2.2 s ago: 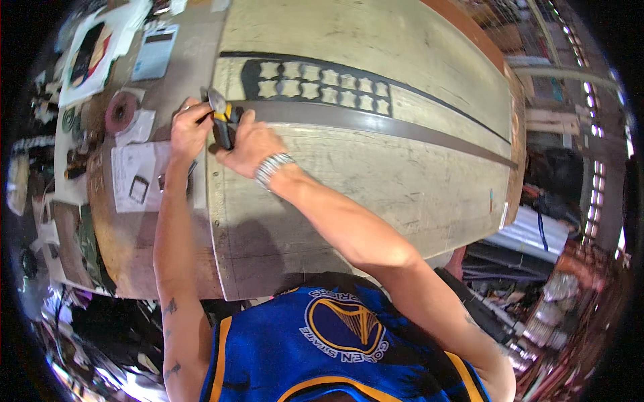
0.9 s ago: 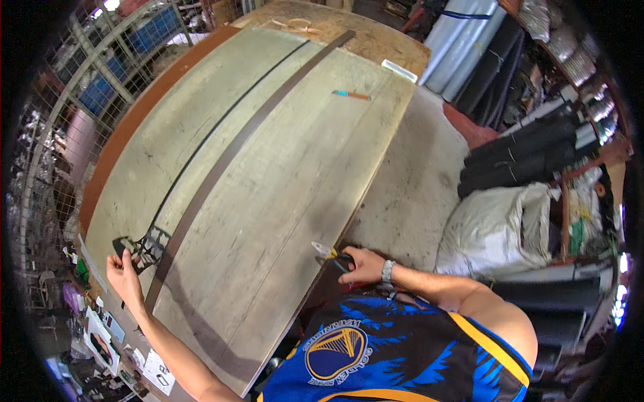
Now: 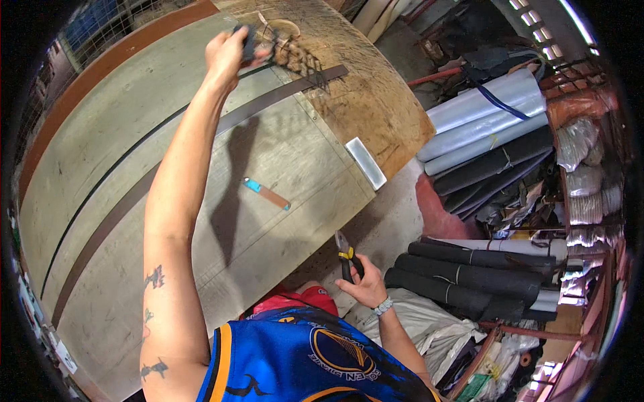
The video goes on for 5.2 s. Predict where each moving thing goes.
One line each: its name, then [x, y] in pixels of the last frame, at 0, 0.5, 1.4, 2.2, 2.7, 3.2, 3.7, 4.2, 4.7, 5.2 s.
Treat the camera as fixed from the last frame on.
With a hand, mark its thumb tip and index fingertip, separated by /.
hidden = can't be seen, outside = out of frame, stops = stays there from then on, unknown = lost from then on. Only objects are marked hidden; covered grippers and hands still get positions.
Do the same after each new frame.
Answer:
pliers with black and yellow handles: [347, 257] [324, 163] [300, 149] [287, 156] stops
black leather piece with star-shaped cutouts: [282, 52] [238, 91] [238, 91] [240, 96] [235, 103] stops
long flat brown strip: [141, 188] [141, 188] [141, 188] [141, 188] [206, 167] [217, 161] [224, 144] [214, 146] [216, 139] [214, 135]
left hand: [244, 30]/[246, 40] [153, 156]/[146, 157] [116, 319]/[110, 312] [186, 170]/[183, 163] [196, 142]/[192, 126] [196, 144]/[189, 129] [212, 137]/[213, 130] [245, 134]/[244, 131] [244, 141]/[246, 140] [244, 137]/[246, 137]
right hand: [337, 280]/[352, 256] [331, 187]/[330, 162] [315, 160]/[306, 136] [291, 109]/[284, 90] [279, 106]/[268, 89] [267, 104]/[257, 86] [267, 98]/[257, 86] [275, 114]/[262, 98] stops

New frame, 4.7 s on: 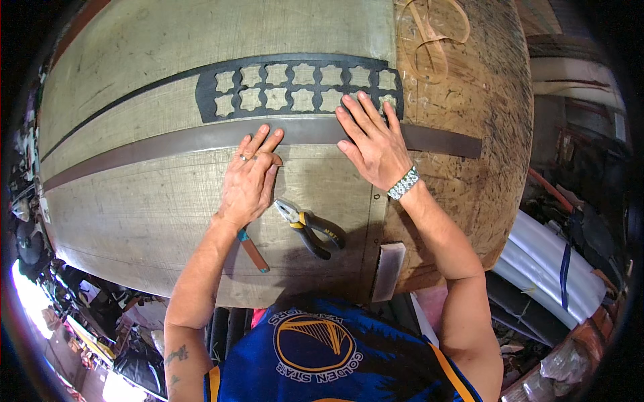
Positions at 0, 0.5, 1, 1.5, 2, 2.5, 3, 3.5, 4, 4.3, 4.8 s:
pliers with black and yellow handles: [306, 224] [306, 224] [306, 224] [302, 222] [307, 225] [307, 225] [307, 225] [301, 219] [374, 253] [406, 226] [418, 219]
long flat brown strip: [241, 132] [234, 133] [252, 132] [252, 132] [252, 132] [274, 124] [276, 122] [259, 122] stops
left hand: [271, 163]/[275, 162] [272, 160]/[276, 159] [226, 133]/[232, 124] [266, 192]/[265, 184] [282, 160]/[284, 156] [268, 133]/[270, 130] [270, 132]/[271, 128] [301, 140]/[300, 131] [374, 136]/[377, 128] [375, 140]/[379, 132] [377, 139]/[381, 133]
right hand: [344, 143]/[341, 111] [342, 144]/[341, 111] [333, 161]/[331, 129] [302, 251]/[312, 205] [406, 155]/[428, 130] [415, 146]/[425, 120] [419, 145]/[427, 119] [300, 254]/[317, 215] [377, 291]/[374, 258] [404, 261]/[399, 235] [424, 246]/[407, 225]

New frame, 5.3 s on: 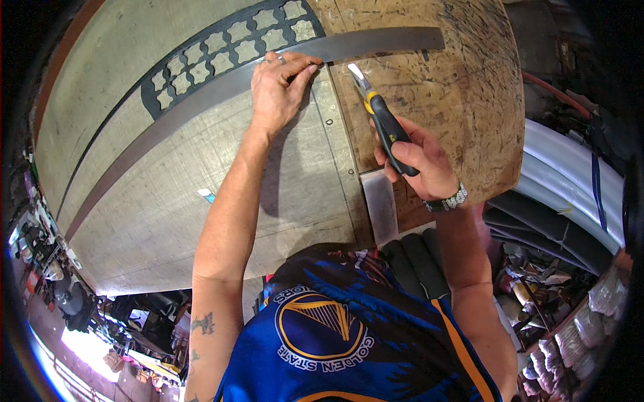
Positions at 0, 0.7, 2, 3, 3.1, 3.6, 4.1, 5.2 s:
pliers with black and yellow handles: [378, 111] [327, 68] [361, 35] [389, 54] [338, 73] [333, 75] [334, 66] [398, 86]
left hand: [314, 68]/[317, 63] [317, 71]/[318, 62] [317, 78]/[322, 63] [323, 71]/[315, 68] [321, 71]/[317, 67] [324, 69]/[318, 65] [325, 70]/[318, 67] [327, 99]/[289, 56]
right hand: [391, 145]/[373, 126] [332, 112]/[354, 57] [333, 103]/[374, 32] [339, 116]/[394, 41] [335, 115]/[362, 56] [334, 116]/[364, 65] [331, 111]/[359, 63] [378, 119]/[403, 90]

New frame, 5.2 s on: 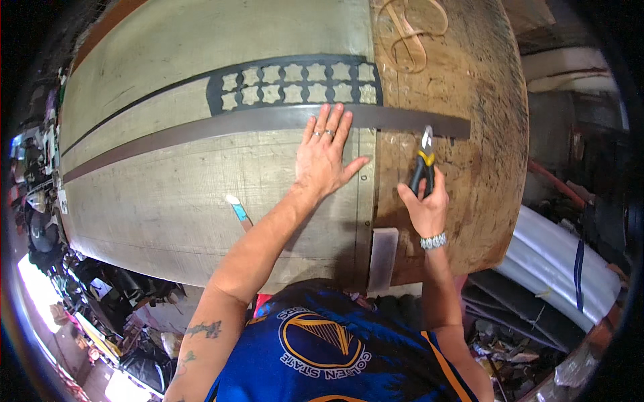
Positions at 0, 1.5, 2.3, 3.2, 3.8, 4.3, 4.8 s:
pliers with black and yellow handles: [425, 163] [434, 199] [434, 199] [434, 199] hidden hidden hidden
black leather piece with star-shaped cutouts: [294, 84] [293, 81] [183, 157] [167, 309] [131, 304] [192, 310] [157, 299]
thin looped tan strap: [410, 32] [529, 57] [477, 399] [217, 61] [217, 61] [217, 61] hidden
left hand: [365, 158]/[348, 111] [228, 103]/[205, 98] [147, 199]/[151, 196] [146, 345]/[147, 339] [132, 323]/[130, 318] [189, 317]/[190, 321] [153, 307]/[156, 306]
right hand: [400, 186]/[426, 166] [577, 105]/[577, 103] unknown

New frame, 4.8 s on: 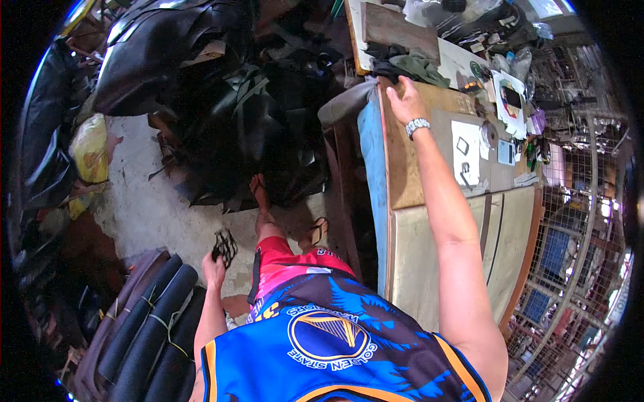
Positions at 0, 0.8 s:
left hand: [218, 258]/[217, 258] [318, 85]/[313, 85]
right hand: [379, 89]/[391, 78] [386, 111]/[411, 92]

